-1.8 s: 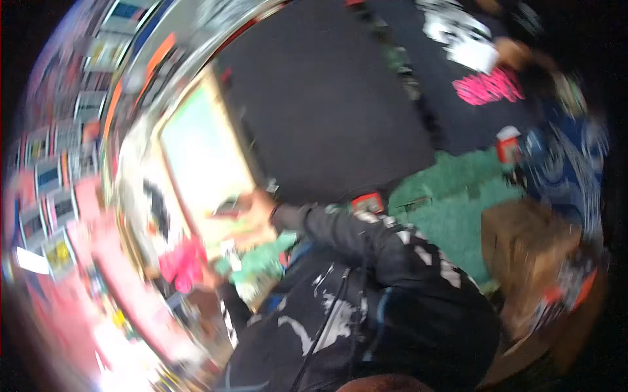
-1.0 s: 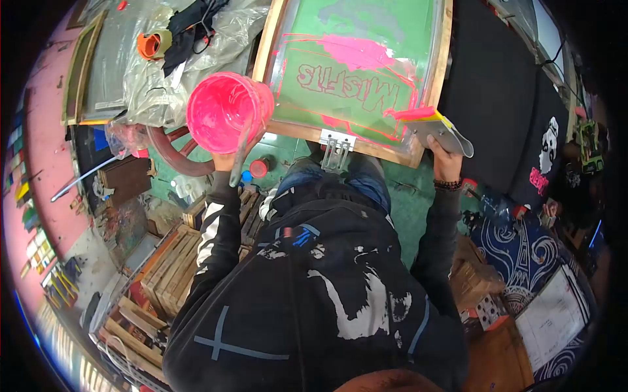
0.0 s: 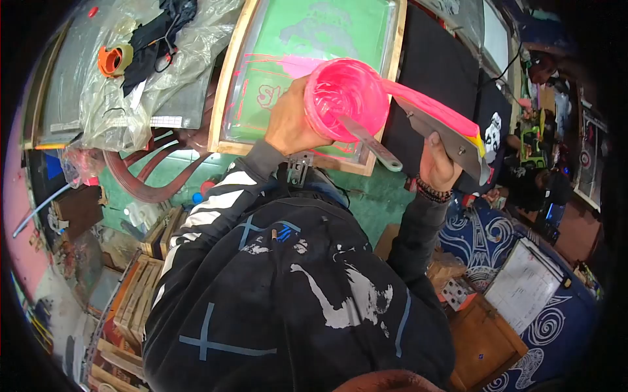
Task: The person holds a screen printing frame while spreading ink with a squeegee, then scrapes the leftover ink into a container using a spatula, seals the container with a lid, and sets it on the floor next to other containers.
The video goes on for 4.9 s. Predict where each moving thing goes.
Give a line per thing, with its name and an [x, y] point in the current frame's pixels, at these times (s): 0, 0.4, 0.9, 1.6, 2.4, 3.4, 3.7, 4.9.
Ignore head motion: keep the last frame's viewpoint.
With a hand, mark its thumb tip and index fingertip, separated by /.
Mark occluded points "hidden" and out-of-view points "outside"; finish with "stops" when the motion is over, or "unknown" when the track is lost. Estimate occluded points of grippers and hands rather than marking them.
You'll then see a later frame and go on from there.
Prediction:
pink ink container: [346, 100] [351, 104] [348, 106] [335, 134] [265, 130] [275, 129] [265, 142] [252, 131]
squeegee with gray handle and yellow blade: [442, 127] [442, 130] [437, 129] [415, 128] [384, 124] [373, 138] [369, 130] [390, 129]
metal spatula with gray-green handle: [371, 143] [380, 149] [386, 153] [368, 196] [308, 172] [325, 178] [316, 201] [300, 178]
left hand: [339, 130]/[324, 76] [341, 136]/[318, 79] [338, 145]/[311, 81] [323, 170]/[290, 102] [272, 167]/[227, 115] [277, 175]/[239, 111] [271, 189]/[222, 123] [258, 165]/[212, 112]
right hand: [433, 139]/[446, 119] [431, 134]/[442, 120] [422, 132]/[431, 119] [397, 126]/[410, 112] [371, 137]/[388, 116] [348, 140]/[357, 124] [344, 128]/[351, 113] [369, 136]/[372, 114]

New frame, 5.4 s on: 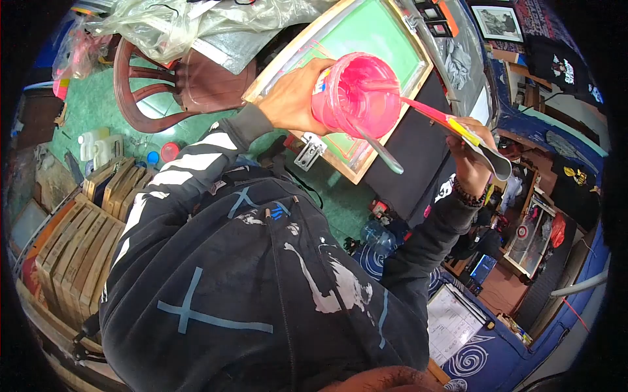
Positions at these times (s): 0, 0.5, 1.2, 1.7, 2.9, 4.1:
pink ink container: [357, 96] [355, 100] [337, 104] [236, 86] [214, 103] [225, 103]
squeegee with gray handle and yellow blade: [463, 136] [456, 141] [431, 120] [396, 119] [387, 126] [376, 122]
metal spatula with gray-green handle: [377, 147] [372, 151] [346, 154] [229, 138] [207, 147] [205, 147]
left hand: [335, 123]/[337, 63] [330, 126]/[337, 65] [315, 126]/[316, 64] [253, 118]/[240, 70] [232, 137]/[225, 115] [226, 148]/[217, 125]
right hand: [448, 137]/[460, 125] [442, 141]/[452, 126] [452, 130]/[445, 111] [399, 130]/[407, 118] [378, 132]/[393, 136] [365, 128]/[377, 129]

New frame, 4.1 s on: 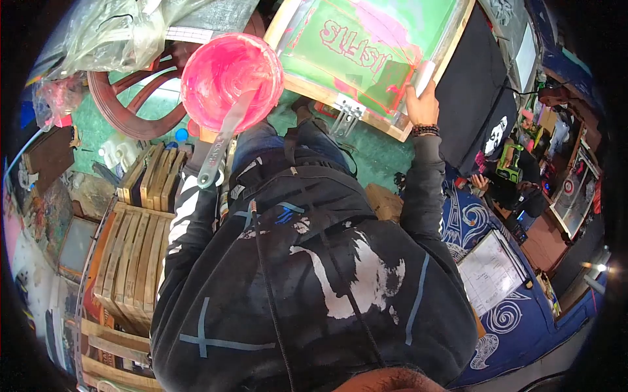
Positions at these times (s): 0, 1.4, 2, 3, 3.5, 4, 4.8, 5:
pink ink container: [232, 83] [371, 41] [391, 42] [374, 49] [370, 49] [351, 56] [232, 59] [234, 62]
squeegee with gray handle and yellow blade: [422, 74] [498, 126] [467, 102] [527, 110] [523, 94] [498, 102] [419, 50] [404, 54]
metal spatula with gray-green handle: [224, 139] [369, 95] [392, 104] [359, 96] [363, 100] [341, 124] [219, 117] [222, 122]
left hand: [247, 134]/[231, 109] [362, 83]/[337, 9] [376, 89]/[338, 7] [352, 83]/[330, 9] [349, 89]/[323, 12] [334, 94]/[293, 12] [249, 92]/[250, 74] [253, 100]/[253, 82]
right hand: [409, 84]/[424, 82] [480, 128]/[508, 136] [449, 96]/[480, 118] [520, 123]/[549, 115] [514, 120]/[538, 94] [508, 122]/[515, 94] [426, 65]/[429, 49] [414, 70]/[414, 51]

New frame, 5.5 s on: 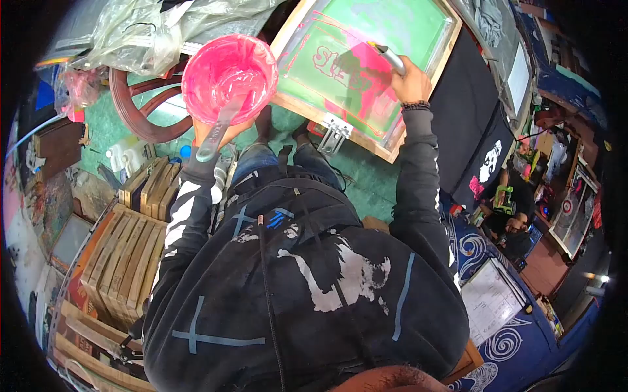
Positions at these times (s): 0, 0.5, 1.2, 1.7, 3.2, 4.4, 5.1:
pink ink container: [230, 80] [215, 89] [198, 94] [195, 95] [213, 87] [203, 97] [200, 99]
squeegee with gray handle and yellow blade: [389, 58] [369, 47] [333, 25] [327, 17] [396, 96] [331, 69] [347, 96]
metal spatula with gray-green handle: [220, 128] [211, 135] [200, 138] [197, 139] [204, 132] [198, 147] [197, 148]
left hand: [248, 115]/[246, 97] [237, 122]/[234, 102] [221, 128]/[216, 110] [218, 130]/[213, 111] [231, 114]/[229, 96] [220, 127]/[217, 111] [223, 130]/[217, 111]
right hand: [396, 73]/[397, 58] [378, 60]/[378, 44] [347, 39]/[345, 24] [344, 30]/[340, 15] [395, 105]/[404, 97] [339, 80]/[347, 70] [353, 108]/[356, 97]

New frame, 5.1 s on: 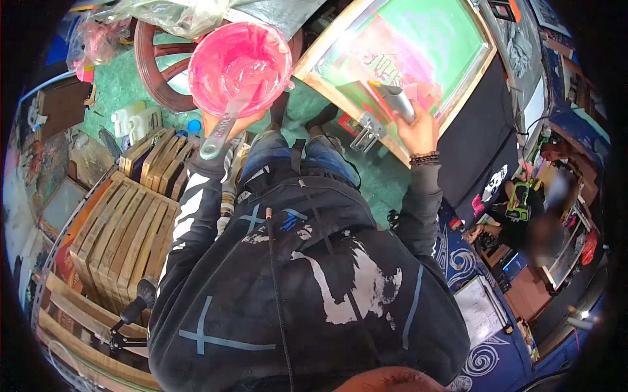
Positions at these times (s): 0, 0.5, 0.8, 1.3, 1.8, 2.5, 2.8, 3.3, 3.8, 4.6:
pink ink container: [239, 70] [253, 67] [257, 65] [257, 63] [319, 61] [467, 105] [468, 92] [466, 88] [470, 103] [470, 96]
squeegee with gray handle and yellow blade: [392, 100] [410, 123] [407, 131] [397, 103] [460, 134] [510, 214] [509, 202] [505, 180] [507, 162] [552, 189]
metal spatula with gray-green handle: [227, 122] [233, 119] [236, 116] [236, 116] [297, 108] [459, 143] [471, 138] [474, 141] [455, 161] [444, 138]
left hand: [259, 108]/[255, 87] [272, 105]/[268, 83] [273, 96]/[274, 79] [269, 94]/[272, 78] [314, 103]/[303, 56] [440, 136]/[450, 66] [439, 126]/[441, 54] [438, 123]/[435, 50] [435, 136]/[442, 56] [452, 125]/[468, 79]
right hand: [396, 112]/[401, 103] [411, 131]/[418, 123] [410, 141]/[416, 132] [401, 117]/[406, 108] [454, 143]/[465, 134] [501, 211]/[514, 227] [497, 190]/[515, 212] [494, 166]/[510, 188] [500, 154]/[512, 173] [539, 196]/[557, 193]

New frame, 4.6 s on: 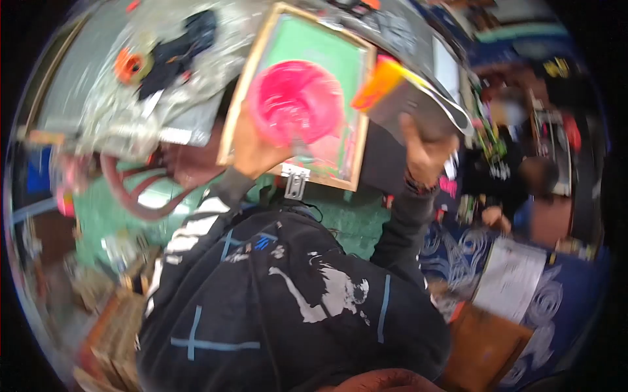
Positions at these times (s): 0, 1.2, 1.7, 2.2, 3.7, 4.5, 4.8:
pink ink container: [296, 104] [312, 100] [324, 94] [301, 99] [294, 105] [300, 113] [246, 96]
squeegee with gray handle and yellow blade: [410, 101] [427, 115] [385, 130] [387, 92] [404, 115] [365, 124] [370, 145]
metal spatula with gray-green handle: [299, 142] [296, 138] [331, 134] [317, 134] [285, 146] [292, 151] [213, 137]
left hand: [301, 131]/[285, 96] [320, 142]/[312, 113] [323, 131]/[291, 80] [299, 139]/[266, 84] [299, 140]/[272, 96] [296, 159]/[269, 97] [254, 148]/[252, 117]
right hand: [403, 116]/[419, 99] [418, 123]/[435, 122] [369, 126]/[393, 135] [409, 111]/[402, 92] [414, 123]/[425, 111] [376, 102]/[364, 85] [374, 136]/[373, 122]

